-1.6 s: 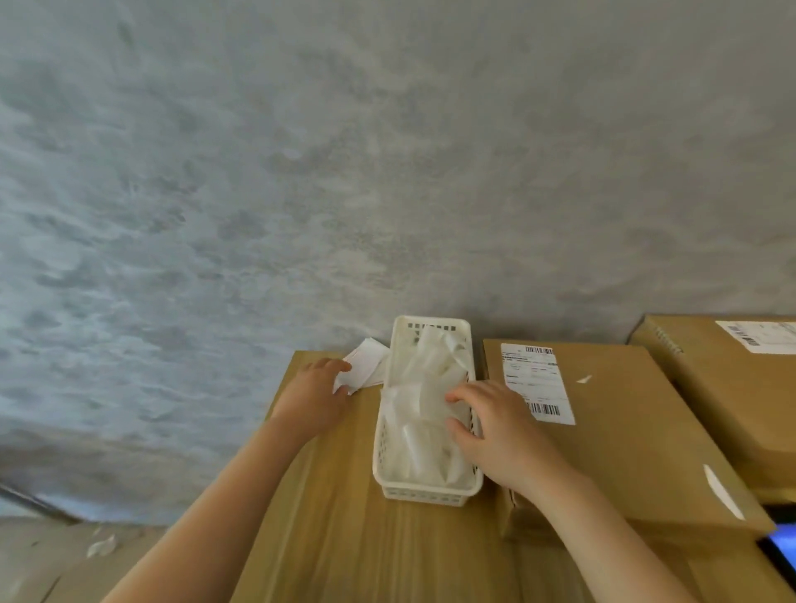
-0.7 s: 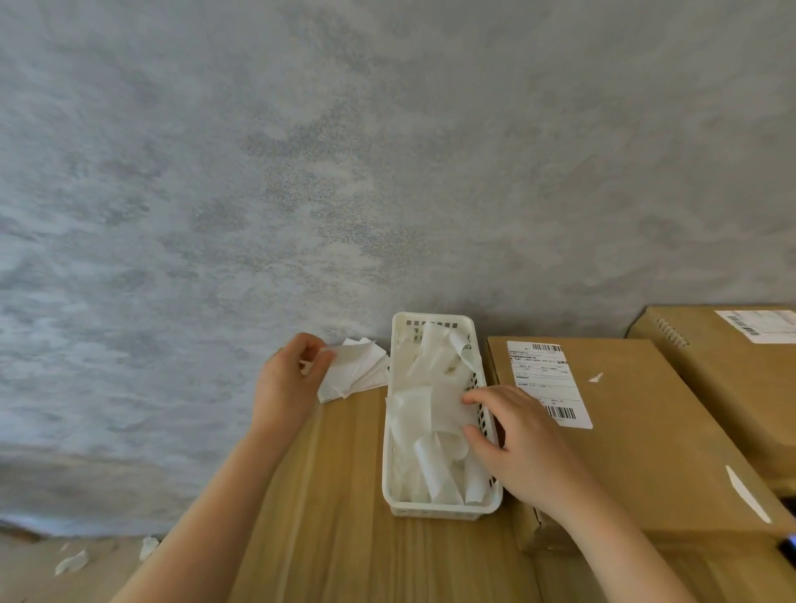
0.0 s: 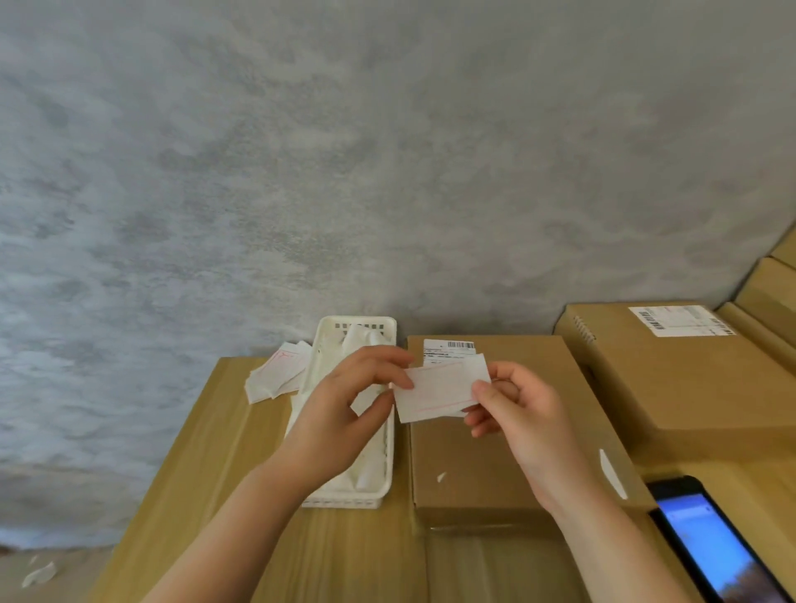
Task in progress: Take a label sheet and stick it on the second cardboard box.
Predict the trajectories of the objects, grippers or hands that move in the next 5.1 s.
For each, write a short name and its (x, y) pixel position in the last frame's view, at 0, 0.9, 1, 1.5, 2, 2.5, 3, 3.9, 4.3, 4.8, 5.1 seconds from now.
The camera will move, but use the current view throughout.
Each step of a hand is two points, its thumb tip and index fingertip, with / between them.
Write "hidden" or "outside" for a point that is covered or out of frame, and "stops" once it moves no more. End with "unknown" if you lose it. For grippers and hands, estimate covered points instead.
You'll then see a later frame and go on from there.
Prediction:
white label sticker with faint red print: (442, 388) (527, 423) (529, 423) (527, 419) (522, 421) (514, 408) (502, 455) (537, 405) (531, 410) (537, 406) (533, 421)
translucent label backing paper: hidden hidden hidden hidden hidden hidden hidden (311, 428) (320, 433) (345, 429) hidden
left hand: (391, 388)/(410, 383) (471, 412)/(481, 429) (472, 411)/(482, 431) (469, 417)/(478, 434) (460, 413)/(470, 433) (494, 415)/(496, 428) (515, 441)/(517, 451) (289, 421)/(286, 439) (302, 452)/(299, 464) (318, 425)/(315, 420) (539, 438)/(521, 425)
right hand: (476, 386)/(468, 371) (561, 411)/(552, 403) (562, 409)/(554, 402) (558, 403)/(549, 395) (558, 404)/(547, 396) (537, 423)/(548, 407) (506, 449)/(503, 459) (562, 396)/(550, 410) (554, 398)/(542, 412) (562, 396)/(549, 407) (544, 401)/(542, 418)

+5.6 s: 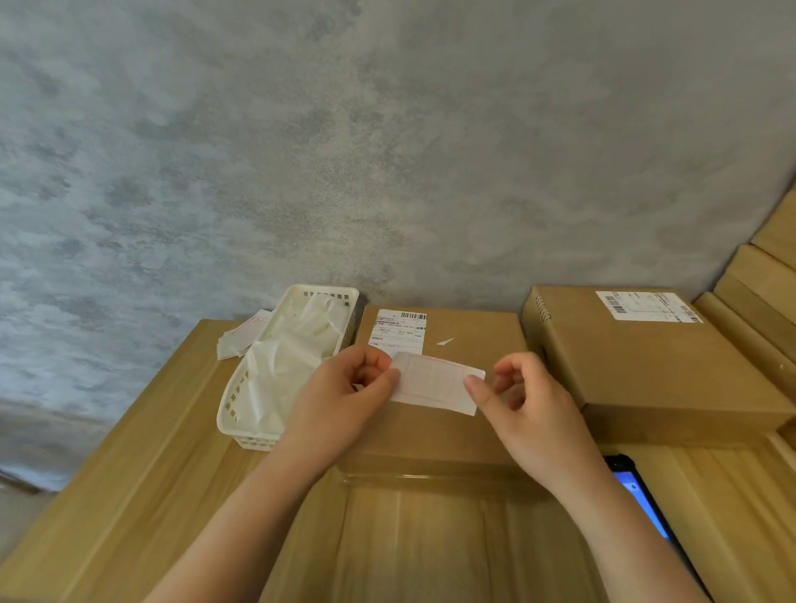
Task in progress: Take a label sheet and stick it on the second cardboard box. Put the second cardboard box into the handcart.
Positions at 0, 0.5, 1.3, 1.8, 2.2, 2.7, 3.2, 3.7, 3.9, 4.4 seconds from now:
white label sticker with faint red print: (435, 383) (400, 397) (419, 419) (415, 422) (419, 426) (438, 428) (438, 426) (406, 379) (259, 388) outside
flat cardboard box with torn sticker marks: (442, 392) (442, 392) (442, 392) (442, 392) (442, 392) (456, 388) (465, 389) (413, 312) (205, 314) outside
left hand: (398, 371)/(396, 376) (371, 380)/(369, 398) (383, 400)/(373, 411) (390, 398)/(378, 388) (381, 429)/(393, 424) (388, 428)/(368, 378) (396, 424)/(391, 411) (346, 391)/(328, 331) (192, 423)/(225, 360) outside
right hand: (469, 380)/(489, 380) (452, 383)/(468, 427) (451, 415)/(474, 436) (447, 412)/(469, 426) (461, 427)/(443, 415) (523, 424)/(552, 396) (529, 423)/(535, 412) (540, 371)/(542, 344) (386, 341)/(392, 333) outside

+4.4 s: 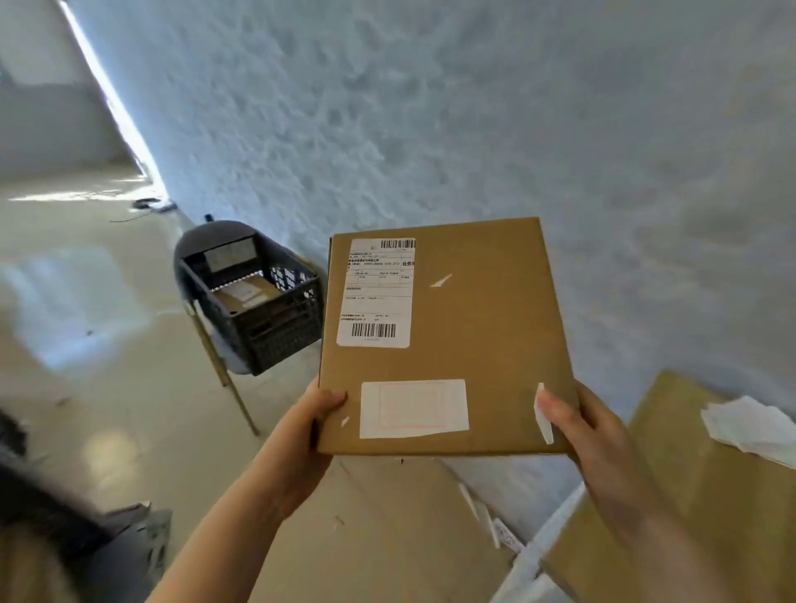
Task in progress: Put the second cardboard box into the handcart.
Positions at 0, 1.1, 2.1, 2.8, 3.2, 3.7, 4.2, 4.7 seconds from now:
white label sticker with faint red print: (413, 408) (233, 266) (240, 280) (243, 291) (240, 283) (240, 283) hidden hidden
flat cardboard box with torn sticker marks: (444, 339) (231, 236) (235, 253) (234, 266) (224, 239) (222, 231) hidden hidden
left hand: (353, 405)/(362, 378) (207, 265)/(208, 270) (220, 274)/(214, 287) (223, 290)/(207, 298) (235, 265)/(227, 261) (285, 244)/(293, 237) (383, 288)/(401, 287) (556, 488)/(596, 501)
right hand: (540, 388)/(526, 371) (273, 240)/(276, 250) (268, 261)/(273, 266) (267, 274)/(274, 276) (262, 255)/(268, 251) (311, 248)/(322, 242) (405, 326)/(430, 321) outside

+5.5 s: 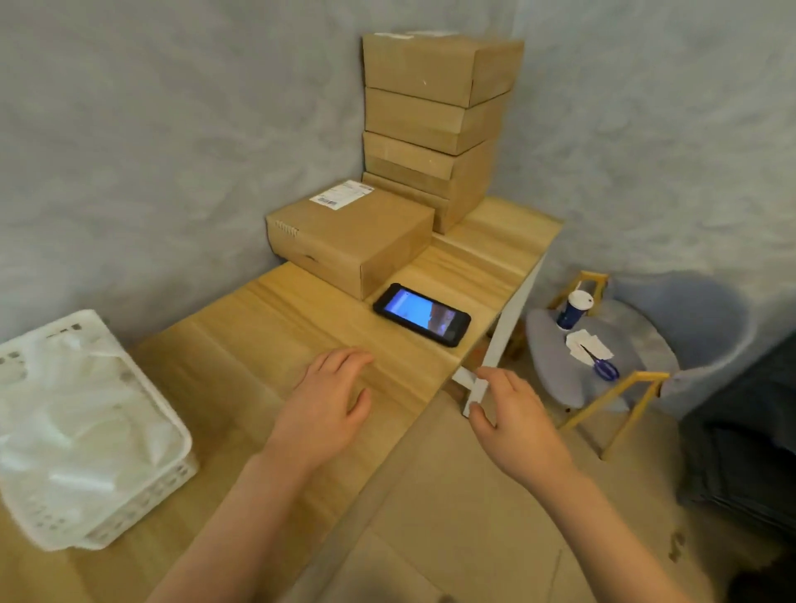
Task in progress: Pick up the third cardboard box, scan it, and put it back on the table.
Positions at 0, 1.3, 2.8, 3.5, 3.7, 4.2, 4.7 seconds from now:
cardboard box with printed edge marks: (351, 231) (370, 222) (267, 297) (283, 285) (287, 285) (287, 285) (280, 290)
black handheld scanner: (422, 313) (422, 313) (422, 313) (422, 313) (423, 317) (418, 304) (352, 241)
left hand: (366, 388)/(371, 354) (379, 275)/(347, 240) (271, 354)/(223, 346) (338, 325)/(320, 300) (333, 337)/(319, 299) (334, 337)/(318, 297) (266, 345)/(212, 342)
right hand: (473, 400)/(473, 366) (421, 210)/(430, 211) (281, 237)/(276, 242) (405, 306)/(410, 288) (421, 334)/(414, 293) (421, 319)/(415, 283) (358, 265)/(347, 242)

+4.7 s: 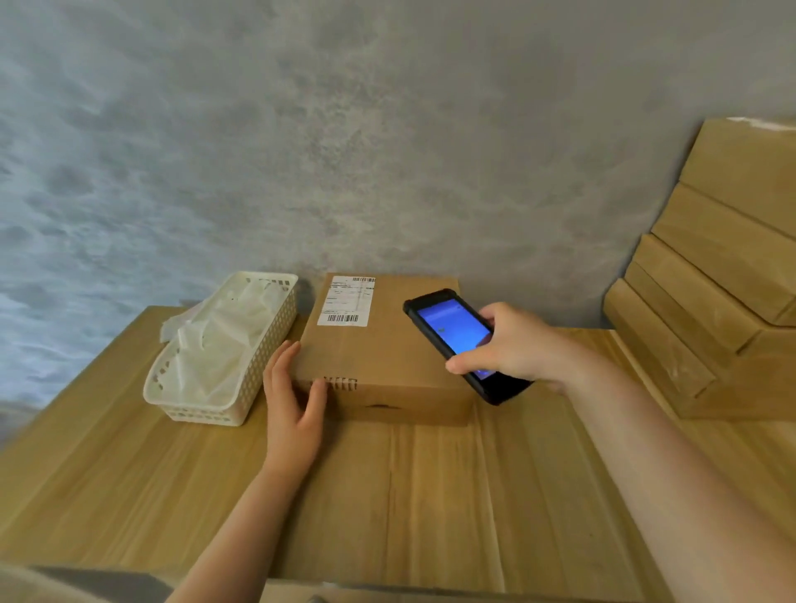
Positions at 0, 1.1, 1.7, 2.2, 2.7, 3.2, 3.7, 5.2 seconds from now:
black handheld scanner: (465, 343) (424, 348) (430, 343) (429, 341) (434, 341) (438, 334) (438, 336) (434, 311)
left hand: (322, 379)/(300, 346) (306, 369)/(298, 346) (307, 369)/(299, 347) (307, 369)/(298, 347) (308, 371)/(299, 349) (308, 370)/(300, 347) (307, 369)/(298, 348) (319, 372)/(304, 349)
right hand: (442, 372)/(470, 341) (395, 358)/(440, 353) (400, 348)/(444, 346) (395, 343)/(431, 351) (402, 338)/(433, 350) (408, 332)/(439, 346) (408, 335)/(441, 347) (403, 317)/(433, 321)

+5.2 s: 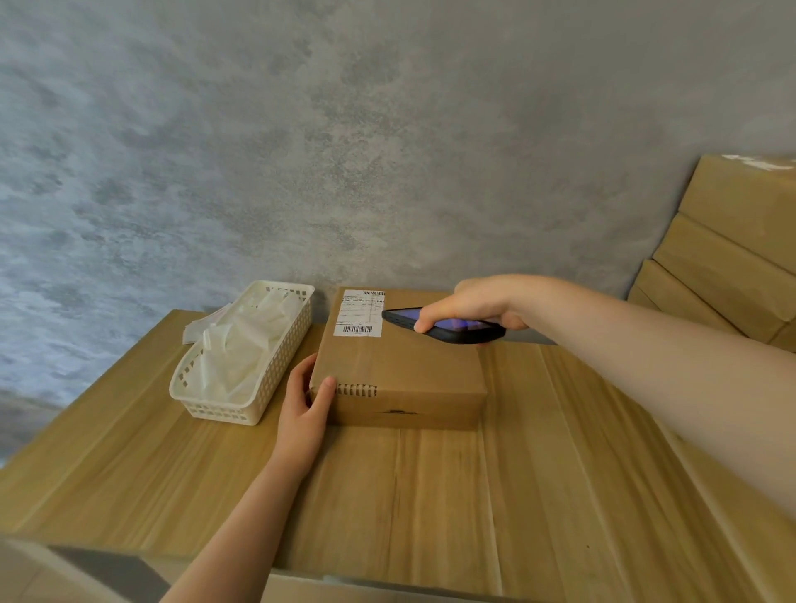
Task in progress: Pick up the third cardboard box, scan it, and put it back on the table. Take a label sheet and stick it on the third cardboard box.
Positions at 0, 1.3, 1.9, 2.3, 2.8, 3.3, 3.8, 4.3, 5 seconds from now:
black handheld scanner: (443, 324) (429, 345) (551, 399) (551, 431) (564, 425) stops
white label sheet with red print: hidden hidden hidden hidden hidden (202, 313) (217, 320) (194, 269) (308, 347)
left hand: (333, 377)/(320, 355) (340, 384)/(325, 351) (339, 381)/(325, 349) (339, 383)/(327, 351) (326, 369)/(320, 333) (170, 323)/(174, 316) (203, 323)/(197, 317) (181, 280)/(186, 284) (270, 305)/(287, 318)
right hand: (415, 327)/(442, 332) (381, 340)/(417, 343) (522, 402)/(550, 398) (525, 437)/(568, 427) (471, 376)/(483, 350) (279, 338)/(286, 320) (284, 348)/(291, 333) (291, 336)/(284, 327) (322, 353)/(324, 376)

